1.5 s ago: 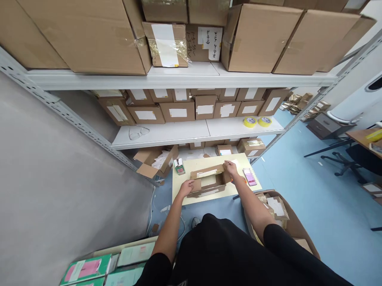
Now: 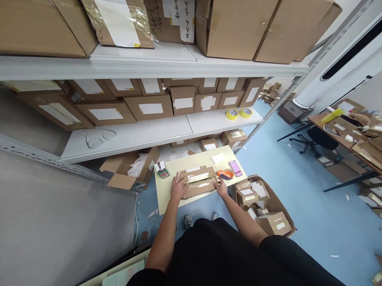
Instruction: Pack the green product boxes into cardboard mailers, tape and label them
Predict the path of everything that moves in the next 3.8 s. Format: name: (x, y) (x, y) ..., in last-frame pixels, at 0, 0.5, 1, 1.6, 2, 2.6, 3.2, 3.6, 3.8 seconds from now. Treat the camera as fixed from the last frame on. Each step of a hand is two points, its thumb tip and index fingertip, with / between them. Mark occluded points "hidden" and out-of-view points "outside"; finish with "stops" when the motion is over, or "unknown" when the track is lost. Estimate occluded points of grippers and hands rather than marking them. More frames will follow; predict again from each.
brown cardboard mailer box: (198, 182) (197, 181) (198, 178) (201, 178) (201, 179) (206, 184) stops
orange and blue tape dispenser: (225, 174) (225, 174) (229, 169) (234, 168) (220, 166) (215, 175) (213, 179) (219, 176) (217, 174)
left hand: (187, 185)/(186, 177) (185, 185)/(183, 177) (194, 185)/(185, 176) (194, 181)/(187, 177) (195, 180)/(189, 175) (199, 166)/(201, 172) (192, 168)/(192, 169) (176, 178)/(176, 176) (178, 180)/(179, 181)
right hand: (214, 182)/(217, 178) (218, 178)/(220, 175) (229, 175)/(227, 171) (231, 175)/(229, 171) (216, 175)/(215, 172) (212, 181)/(213, 177) (210, 180)/(210, 179) (215, 176)/(219, 176) (214, 176)/(220, 176)

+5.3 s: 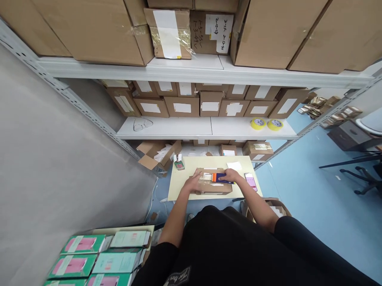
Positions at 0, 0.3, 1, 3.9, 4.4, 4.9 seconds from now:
brown cardboard mailer box: (211, 183) (215, 182) (218, 181) (207, 167) (205, 171) (210, 179)
orange and blue tape dispenser: (220, 178) (221, 178) (232, 178) (242, 184) stops
left hand: (203, 194)/(201, 172) (199, 194)/(204, 173) (199, 192)/(204, 173) (194, 172)/(190, 168) (196, 180)/(194, 172) (196, 191)/(196, 180)
right hand: (219, 180)/(224, 178) (219, 181)/(224, 177) (232, 181)/(237, 179) (228, 174)/(228, 172) (222, 177)/(222, 175) (229, 194)/(227, 183)

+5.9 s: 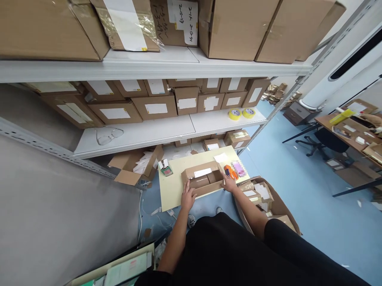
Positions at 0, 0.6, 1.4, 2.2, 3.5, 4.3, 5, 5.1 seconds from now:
brown cardboard mailer box: (204, 180) (209, 179) (214, 213) outside outside outside (210, 215) (213, 193)
bunch of white packing strips: hidden hidden hidden hidden outside outside (209, 217) (212, 197)
left hand: (195, 194)/(196, 191) (202, 196)/(205, 196) (218, 250)/(217, 244) outside outside outside (212, 244)/(211, 239) (211, 219)/(211, 215)
right hand: (222, 184)/(221, 172) (220, 175)/(215, 165) (201, 195)/(197, 194) outside outside outside (214, 207)/(205, 200) (219, 189)/(212, 181)

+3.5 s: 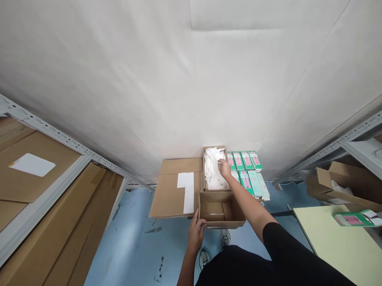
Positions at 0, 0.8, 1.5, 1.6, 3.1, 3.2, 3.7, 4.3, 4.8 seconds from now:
brown cardboard mailer box: (220, 210) (227, 227) (381, 282) outside outside outside outside outside outside
green product box: (355, 219) (355, 219) (355, 219) (355, 219) (345, 202) (341, 199) outside outside outside
bunch of white packing strips: (218, 161) (221, 231) (355, 274) outside outside stops
left hand: (203, 224)/(206, 224) (209, 241)/(213, 240) (326, 268)/(326, 268) (355, 279)/(356, 280) (353, 206)/(363, 192) (348, 202)/(359, 194) outside outside (361, 255)/(374, 256)
right hand: (220, 164)/(217, 161) (232, 230)/(230, 217) outside outside (358, 202)/(366, 202) (350, 199)/(358, 197) outside outside outside

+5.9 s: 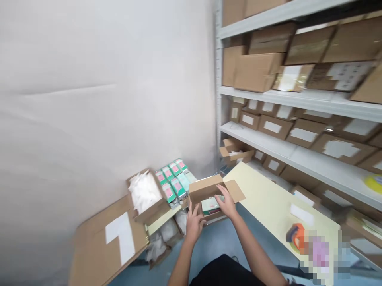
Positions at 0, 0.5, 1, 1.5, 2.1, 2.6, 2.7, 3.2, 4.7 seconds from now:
brown cardboard mailer box: (209, 199) (135, 242) (139, 234) (142, 227) (133, 238) (129, 246) (137, 241) (215, 211) (259, 175)
green product box: (210, 205) (146, 241) (147, 231) (149, 227) (142, 234) (137, 242) (142, 240) (216, 211) (261, 179)
bunch of white packing strips: hidden hidden hidden (151, 191) (147, 195) (154, 246) (158, 244) (219, 221) (254, 189)
left hand: (203, 221)/(205, 221) (139, 266)/(140, 266) (138, 260)/(139, 260) (139, 257)/(140, 257) (130, 265)/(132, 264) (132, 271)/(134, 271) (139, 267)/(140, 267) (205, 232)/(206, 231) (241, 170)/(240, 170)
right hand: (216, 195)/(215, 186) (147, 221)/(147, 209) (142, 200)/(143, 193) (145, 196)/(144, 194) (131, 201)/(131, 199) (141, 230)/(137, 224) (148, 227)/(144, 220) (234, 208)/(231, 197) (274, 200)/(281, 196)

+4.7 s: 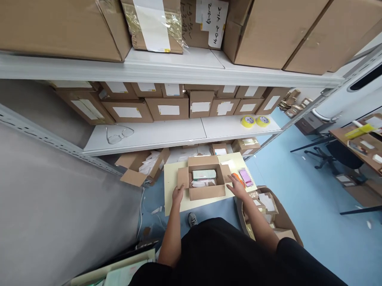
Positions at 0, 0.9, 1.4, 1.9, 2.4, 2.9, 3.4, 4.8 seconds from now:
brown cardboard mailer box: (205, 178) (205, 176) (204, 174) (203, 176) (202, 176) (202, 176) (205, 176) (217, 182)
orange and blue tape dispenser: (238, 180) (238, 180) (238, 180) (238, 180) (234, 179) (234, 180) (228, 170) (215, 169)
left hand: (184, 184)/(181, 182) (196, 194)/(195, 188) (191, 168)/(181, 163) unknown
right hand: (228, 185)/(227, 176) (222, 192)/(220, 183) (220, 180)/(224, 177) (222, 179)/(227, 172) (236, 181)/(237, 183) (235, 185)/(235, 182) (230, 177)/(230, 172) (221, 173)/(222, 172)

